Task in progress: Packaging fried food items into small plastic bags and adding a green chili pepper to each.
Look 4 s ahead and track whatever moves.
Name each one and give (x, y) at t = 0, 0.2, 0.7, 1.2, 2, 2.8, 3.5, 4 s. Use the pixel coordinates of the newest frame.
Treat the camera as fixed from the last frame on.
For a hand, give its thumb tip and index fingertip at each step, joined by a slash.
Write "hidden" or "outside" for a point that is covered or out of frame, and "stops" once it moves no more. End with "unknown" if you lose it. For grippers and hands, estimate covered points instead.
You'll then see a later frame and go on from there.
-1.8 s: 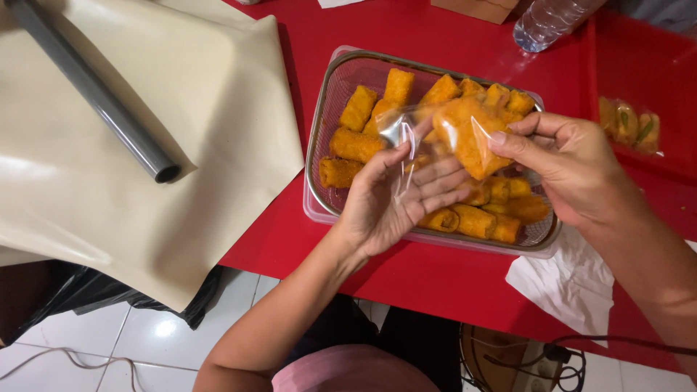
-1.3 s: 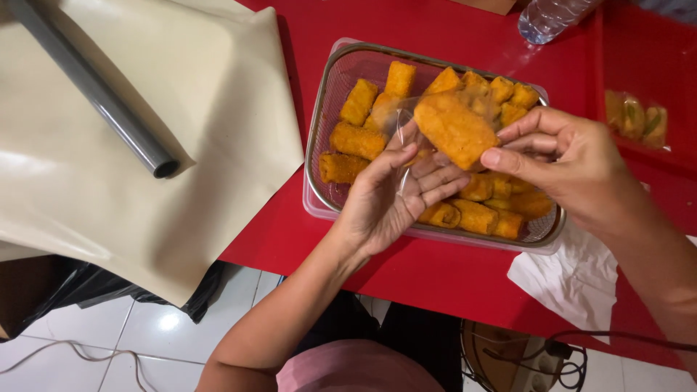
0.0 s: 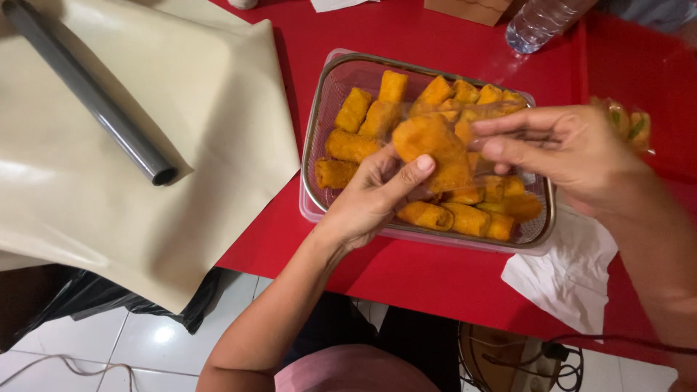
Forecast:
breaded fried roll: (432, 154) (442, 154) (458, 152) (426, 155) (418, 161) (419, 196) (375, 197) (367, 191)
small clear plastic bag: (455, 144) (450, 153) (450, 146) (443, 146) (440, 151) (452, 192) (400, 181) (390, 172)
crumpled white tissue: (562, 274) (562, 274) (562, 274) (562, 274) (562, 274) (562, 274) (533, 276) (547, 264)
left hand: (425, 164)/(443, 151) (424, 162)/(447, 142) (417, 152)/(436, 108) (436, 186)/(440, 149) (416, 170)/(424, 152) (441, 194)/(445, 161) (380, 176)/(388, 165) (377, 169)/(370, 154)
right hand: (498, 154)/(482, 131) (478, 176)/(465, 137) (482, 161)/(471, 146) (524, 127)/(471, 139) (490, 183)/(471, 165) (500, 178)/(480, 160) (520, 310)/(532, 274) (544, 271)/(546, 271)

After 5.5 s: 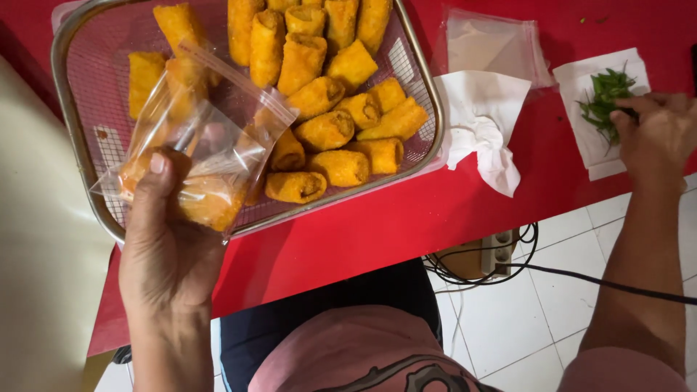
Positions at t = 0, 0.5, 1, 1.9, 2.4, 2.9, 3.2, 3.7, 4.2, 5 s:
breaded fried roll: (183, 191) (200, 186) (247, 192) (235, 215) (241, 211) (232, 209) (230, 208) (295, 211) (311, 205) (277, 213)
small clear plastic bag: (205, 147) (215, 147) (275, 155) (251, 178) (264, 172) (261, 154) (253, 141) (293, 169) (308, 164) (276, 194)
green chili pepper: hidden hidden (524, 56) (251, 168) (246, 172) (240, 177) (231, 173) (291, 180) (296, 181) hidden
left hand: (163, 165)/(170, 145) (183, 164)/(192, 149) (230, 184)/(255, 114) (195, 208)/(239, 128) (179, 213)/(241, 106) (203, 193)/(220, 163) (183, 199)/(196, 146) (225, 197)/(230, 154) (231, 173)/(259, 136) (254, 186)/(258, 147)
right hand: (619, 116)/(621, 102) (629, 108)/(629, 103) (534, 78)/(534, 30) (324, 160)/(299, 99) (338, 179)/(343, 177) (320, 249)/(283, 48) (301, 202)/(267, 171) (357, 166)/(328, 148) (356, 143)/(327, 129) (249, 121)/(263, 85)

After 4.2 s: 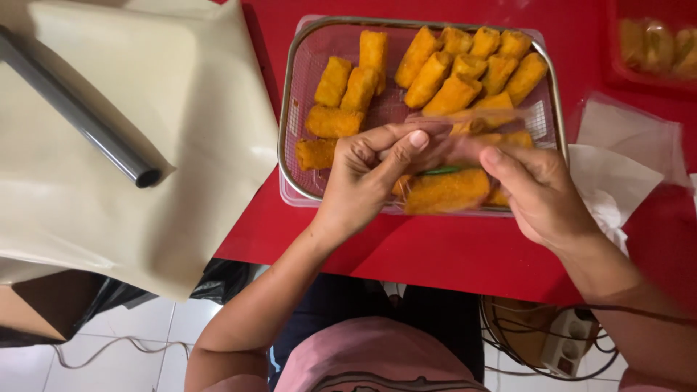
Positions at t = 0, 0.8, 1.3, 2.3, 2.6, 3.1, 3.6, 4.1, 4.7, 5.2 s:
breaded fried roll: (446, 191) (440, 178) (456, 176) (476, 188) (462, 194) (455, 189) (451, 193) (451, 189) (458, 192) (460, 190)
small clear plastic bag: (457, 160) (446, 164) (467, 161) (498, 162) (479, 171) (471, 164) (455, 172) (452, 194) (463, 197) (465, 196)
green chili pepper: (442, 170) hidden hidden (480, 170) (470, 174) (464, 162) (452, 165) (463, 159) (472, 168) (471, 164)
left hand: (422, 142)/(441, 128) (442, 150)/(453, 128) (464, 142)/(480, 124) (483, 131)/(504, 115) (461, 130)/(484, 113) (433, 171)/(447, 160) (422, 162)/(442, 153) (405, 161)/(407, 180) (395, 188)/(406, 163) (440, 218)/(418, 140)
right hand: (490, 159)/(470, 145) (449, 112)/(466, 94) (510, 73)/(515, 108) (532, 213)/(511, 121) (501, 194)/(489, 170) (507, 193)/(490, 154) (500, 207)/(483, 162) (513, 201)/(504, 193) (552, 220)/(501, 209) (516, 226)/(500, 194)

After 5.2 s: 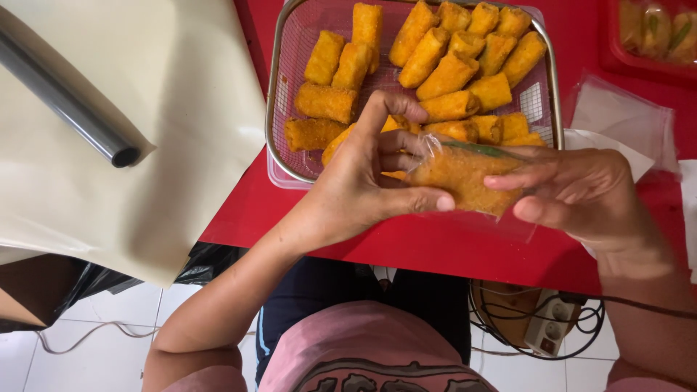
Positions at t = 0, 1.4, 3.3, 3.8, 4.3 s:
breaded fried roll: (466, 179) (468, 178) hidden hidden outside
small clear plastic bag: (470, 185) (467, 177) hidden hidden outside
green chili pepper: (479, 150) (448, 203) hidden hidden hidden
left hand: (445, 209)/(425, 123) (471, 166)/(471, 152) unknown
right hand: (522, 217)/(506, 183) (503, 214)/(478, 133) (654, 61)/(665, 51) (649, 71)/(668, 60) outside

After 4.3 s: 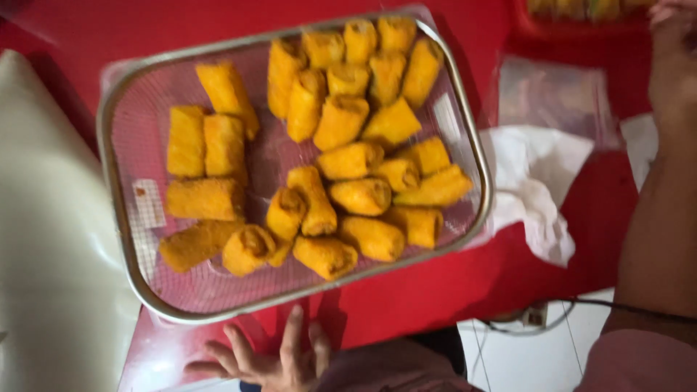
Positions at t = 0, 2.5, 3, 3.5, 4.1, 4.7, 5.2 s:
small clear plastic bag: hidden hidden (548, 90) (548, 90) (600, 88) (593, 79) (633, 43)

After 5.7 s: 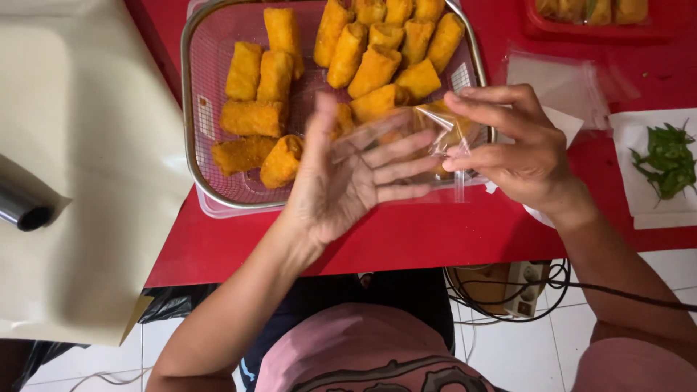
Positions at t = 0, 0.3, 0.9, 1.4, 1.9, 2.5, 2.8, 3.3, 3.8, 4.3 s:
small clear plastic bag: (419, 150) (408, 133) (382, 114) (385, 109) (382, 132) (299, 85) (221, 71) (201, 61) (217, 72) (278, 95)
breaded fried roll: (282, 161) (282, 161) (282, 161) (282, 161) (282, 161) (282, 161) (282, 161) (293, 162) (343, 98) (344, 84)
left hand: (313, 108)/(412, 113) (375, 136)/(393, 86) (346, 141)/(375, 89) (343, 135)/(366, 83) (320, 130)/(370, 90) (273, 34)/(298, 48) (106, 48)/(174, 30) (68, 38)/(164, 29) (108, 46)/(189, 52) (207, 54)/(278, 73)
right hand: (447, 162)/(449, 163) (488, 120)/(468, 116) (418, 131)/(422, 113) (402, 129)/(419, 117) (405, 138)/(366, 143) (354, 118)/(297, 45) (352, 70)/(342, 50) (290, 178)/(310, 135) (372, 127)/(362, 58) (366, 109)/(363, 38)

